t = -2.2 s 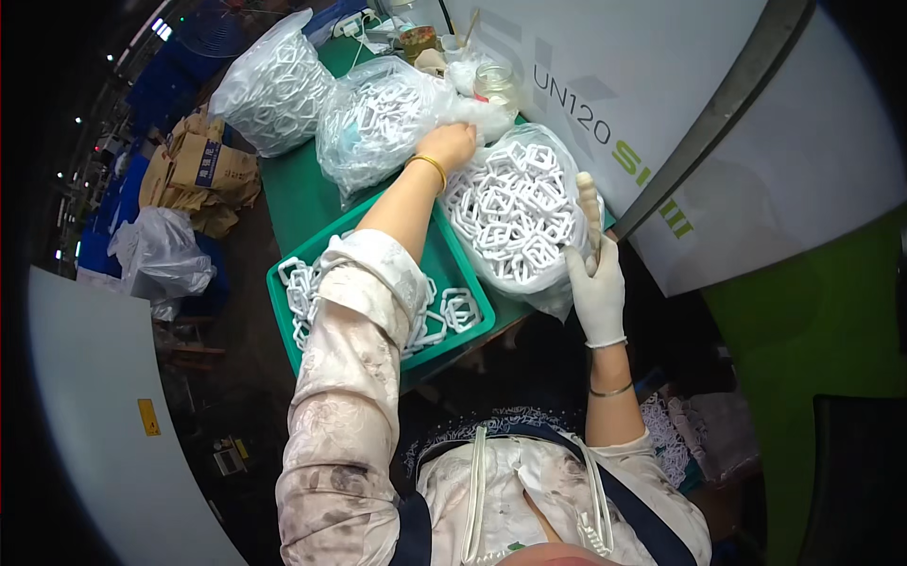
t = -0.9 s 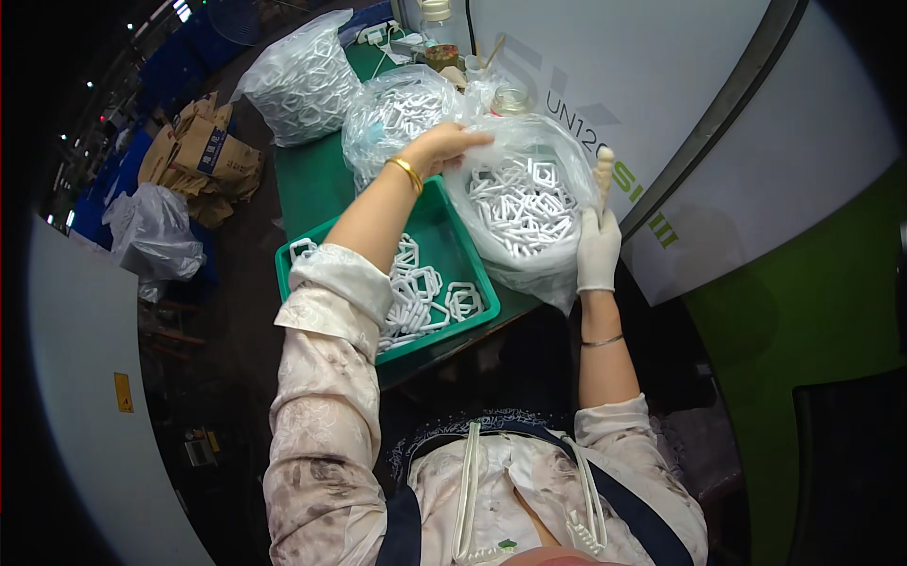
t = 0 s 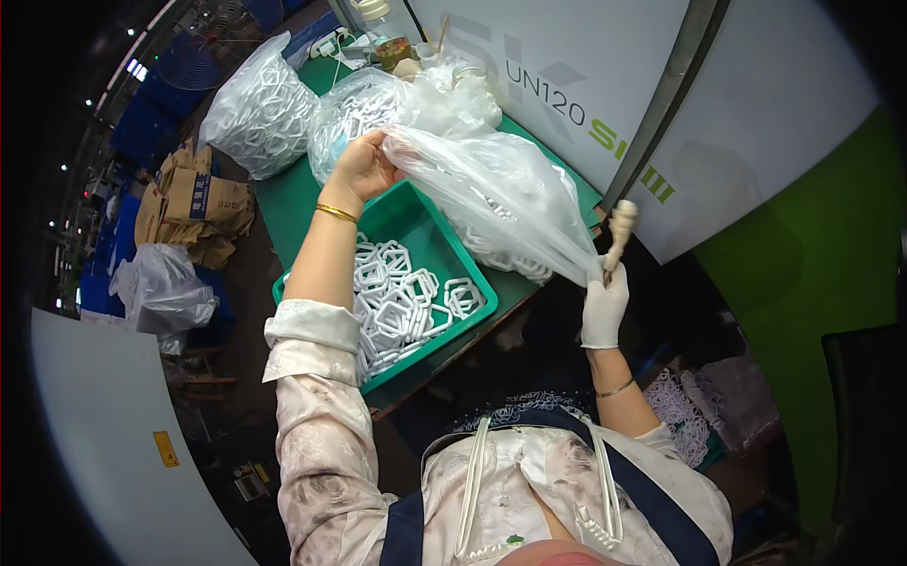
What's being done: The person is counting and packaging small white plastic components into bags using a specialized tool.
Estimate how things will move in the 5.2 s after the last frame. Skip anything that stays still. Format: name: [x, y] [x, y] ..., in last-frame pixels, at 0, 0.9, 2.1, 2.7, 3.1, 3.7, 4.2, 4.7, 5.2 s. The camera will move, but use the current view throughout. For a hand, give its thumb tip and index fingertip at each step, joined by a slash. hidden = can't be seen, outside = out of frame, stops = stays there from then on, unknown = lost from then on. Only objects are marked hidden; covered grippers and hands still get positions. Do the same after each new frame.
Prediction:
beige tape-wrapped stick tool: [616, 243] [626, 251] [557, 107] [545, 136] [515, 140] [530, 165] [539, 204] [550, 183] [559, 125]
open clear bag of white plastic rings: [503, 202] [506, 207] [502, 203] [499, 202] [513, 188] [521, 201] [524, 200] [506, 203] [508, 205]
left hand: [385, 130]/[410, 131] [412, 126]/[426, 135] [509, 237]/[512, 222] [469, 196]/[460, 190] [486, 199]/[479, 189] [482, 207]/[477, 204] [480, 183]/[494, 151] [506, 250]/[517, 238] [495, 298]/[498, 275]
right hand: [592, 262]/[593, 260] [630, 228]/[623, 263] [550, 134]/[543, 129] [542, 165]/[535, 165] [528, 163]/[525, 159] [546, 192]/[535, 189] [560, 227]/[543, 222] [560, 218]/[538, 197] [561, 153]/[550, 143]

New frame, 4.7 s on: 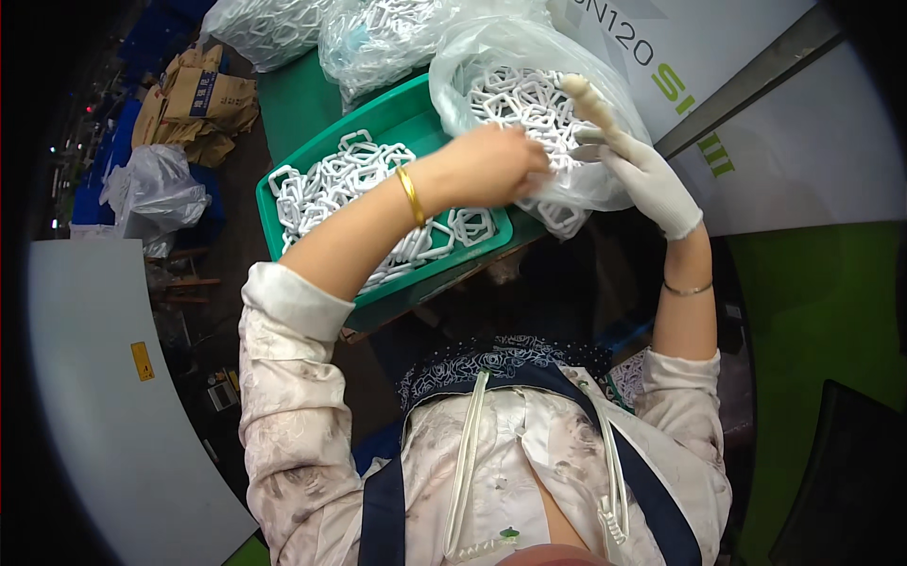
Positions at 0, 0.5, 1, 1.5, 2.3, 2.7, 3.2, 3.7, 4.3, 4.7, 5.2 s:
beige tape-wrapped stick tool: [595, 110] [617, 54] [667, 128] [572, 167] [597, 213] [582, 212] [460, 210] [452, 166] [432, 178] [457, 162] [453, 173]
bunch of white plastic rings: hidden hidden hidden hidden [395, 196] [367, 185] [423, 214] [431, 214] [434, 224] [425, 212] [420, 223]
left hand: [528, 173]/[542, 162] [506, 226]/[514, 199] [420, 233]/[419, 206] [411, 235]/[405, 200] [383, 209]/[400, 193] [365, 193]/[360, 169] [427, 206]/[412, 182] [415, 209]/[424, 185] [393, 203]/[409, 189] [429, 214]/[415, 185] [428, 223]/[421, 194]
right hand: [599, 151]/[577, 122] [614, 83]/[601, 70] [634, 161]/[615, 147] [587, 203]/[600, 154] [594, 242]/[595, 225] [580, 244]/[580, 226] [451, 274]/[467, 230] [446, 220]/[453, 209] [438, 238]/[425, 209] [448, 214]/[460, 200] [439, 244]/[449, 198]

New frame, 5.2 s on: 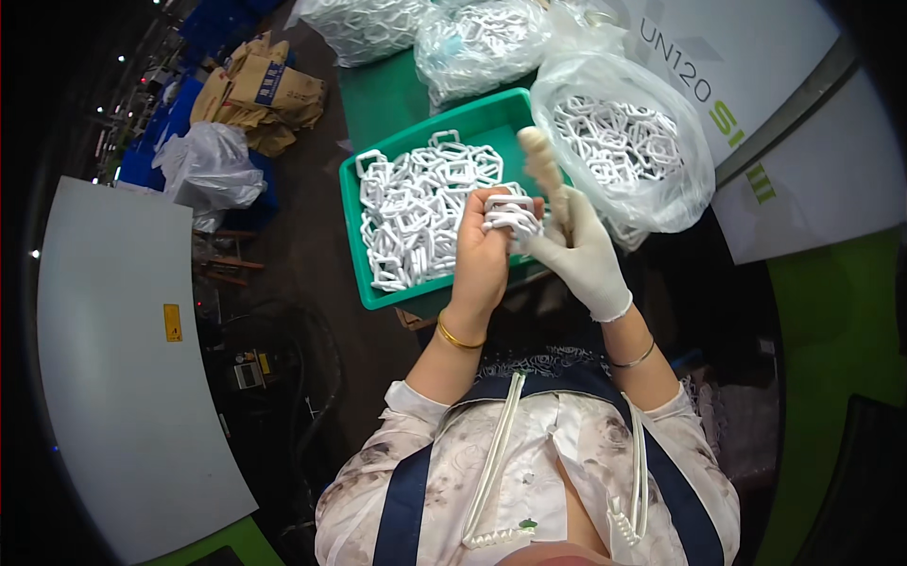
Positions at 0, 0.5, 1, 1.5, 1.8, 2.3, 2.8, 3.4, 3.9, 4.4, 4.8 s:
beige tape-wrapped stick tool: [547, 175] [571, 192] [584, 210] [570, 201] [594, 207] [557, 203] [591, 187] [582, 213] [581, 215] [599, 214] [642, 196]
bunch of white plastic rings: [510, 216] [547, 233] [543, 238] [515, 217] [522, 212] [542, 243] [547, 231] [520, 214] [524, 221] [532, 224] [546, 224]
left hand: [516, 219]/[514, 192] [531, 229]/[540, 196] [546, 221]/[563, 211] [522, 196]/[540, 190] [524, 201]/[543, 193] [553, 226]/[574, 212] [557, 227]/[571, 205] [523, 205]/[549, 183] [534, 216]/[550, 186] [544, 224]/[559, 191] [551, 217]/[561, 186]
right hand: [528, 236]/[539, 198] [552, 247]/[560, 230] [542, 262]/[555, 235] [580, 256]/[576, 234] [605, 253]/[595, 251] [551, 262]/[554, 253] [575, 239]/[594, 231] [599, 261]/[594, 254] [599, 265]/[591, 259] [619, 258]/[610, 254] [651, 239]/[642, 233]

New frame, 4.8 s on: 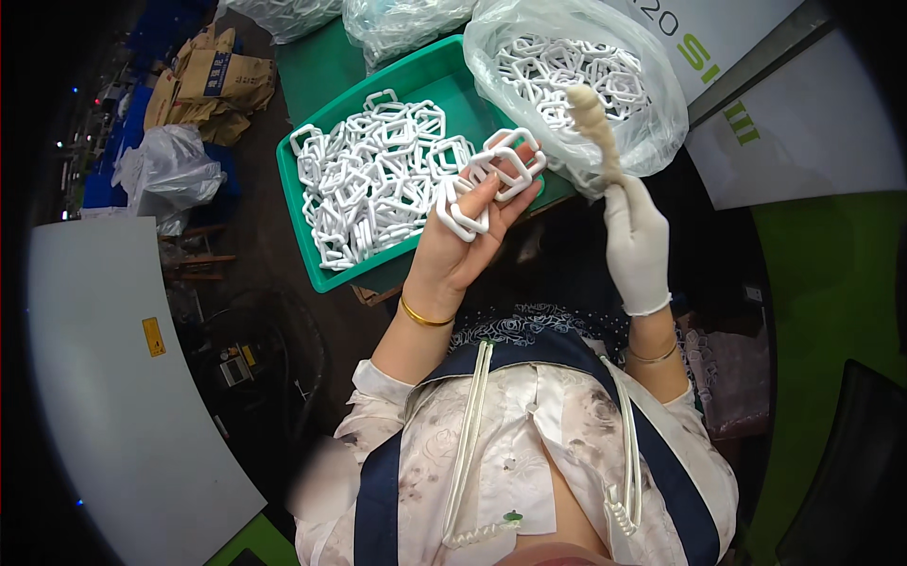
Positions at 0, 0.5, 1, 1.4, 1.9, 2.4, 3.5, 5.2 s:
beige tape-wrapped stick tool: [601, 137] [700, 148] [674, 153] [627, 104] [644, 111] [646, 115] [686, 147] [634, 158]
left hand: [492, 170]/[505, 134] [542, 85]/[544, 24] [463, 175]/[459, 146] [474, 159]/[470, 140] [551, 92]/[554, 94] [561, 100]/[573, 97] [433, 145]/[440, 104] [425, 104]/[425, 95]
right hand: [615, 186]/[604, 178] [689, 196]/[669, 184] [666, 198]/[651, 192] [645, 144]/[642, 144] [661, 153]/[655, 153] [655, 161]/[649, 155] [684, 190]/[668, 183] [640, 204]/[626, 196]

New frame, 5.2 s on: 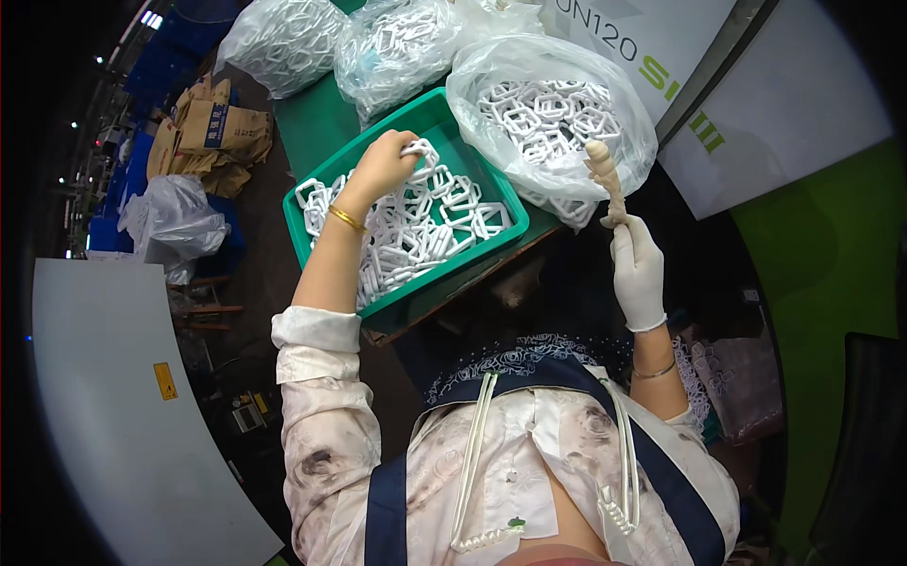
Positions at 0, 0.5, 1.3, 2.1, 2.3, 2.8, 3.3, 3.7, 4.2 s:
beige tape-wrapped stick tool: [609, 184] [587, 188] [533, 177] [554, 209] [534, 187] [517, 200] [558, 167] [552, 194] [548, 189]
bunch of white plastic rings: [419, 154] [403, 183] [504, 226] [476, 211] [492, 232] [495, 235] [501, 225] [490, 224] [484, 224]
left hand: [415, 156]/[415, 147] [393, 187]/[402, 167] [497, 217]/[512, 203] [470, 193]/[489, 176] [497, 204]/[522, 187] [497, 214]/[512, 184] [499, 218]/[510, 185] [490, 218]/[501, 182] [484, 224]/[493, 180]
right hand: [620, 227]/[606, 222] [603, 229]/[592, 225] [509, 253]/[517, 223] [559, 253]/[557, 252] [526, 252]/[527, 232] [516, 254]/[528, 237] [533, 228]/[549, 218] [568, 237]/[559, 242] [564, 233]/[558, 241]

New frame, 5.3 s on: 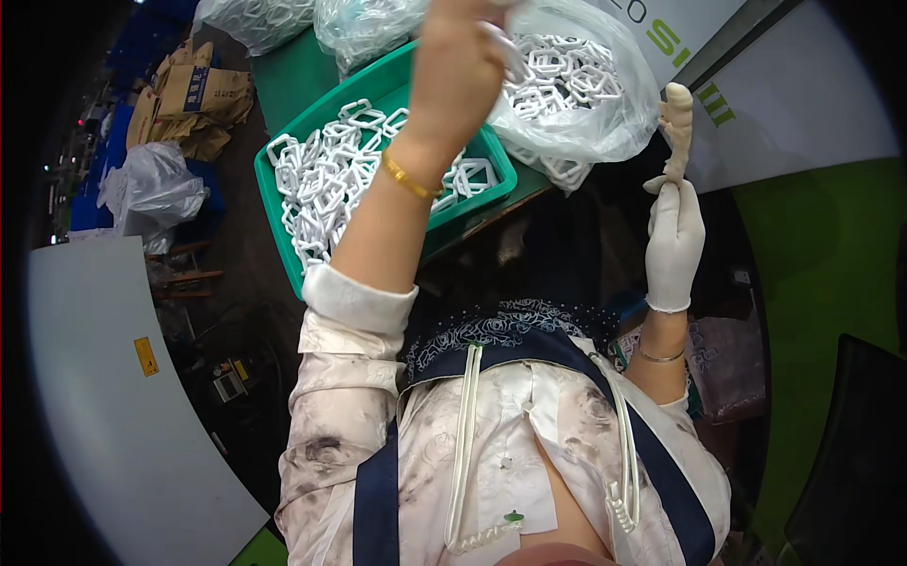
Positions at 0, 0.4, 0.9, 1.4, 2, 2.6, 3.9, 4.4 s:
beige tape-wrapped stick tool: [677, 139] [674, 152] [650, 146] [632, 137] [646, 150] [531, 149] [508, 141] [537, 131]
bunch of white plastic rings: hidden hidden [445, 140] [434, 148] [421, 130] [465, 166] [480, 191] [486, 182]
left hand: [517, 34]/outside [452, 142]/[449, 114] [428, 148]/[433, 133] [425, 154]/[439, 141] [413, 135]/[418, 109] [458, 160]/[466, 136] [497, 166]/[525, 139] [496, 177]/[520, 141]
right hand: [671, 185]/[652, 188] [667, 193]/[650, 198] [646, 191]/[631, 192] [634, 185]/[618, 191] [644, 192]/[628, 196] [522, 206]/[524, 192] [501, 202]/[508, 189] [513, 192]/[527, 181]

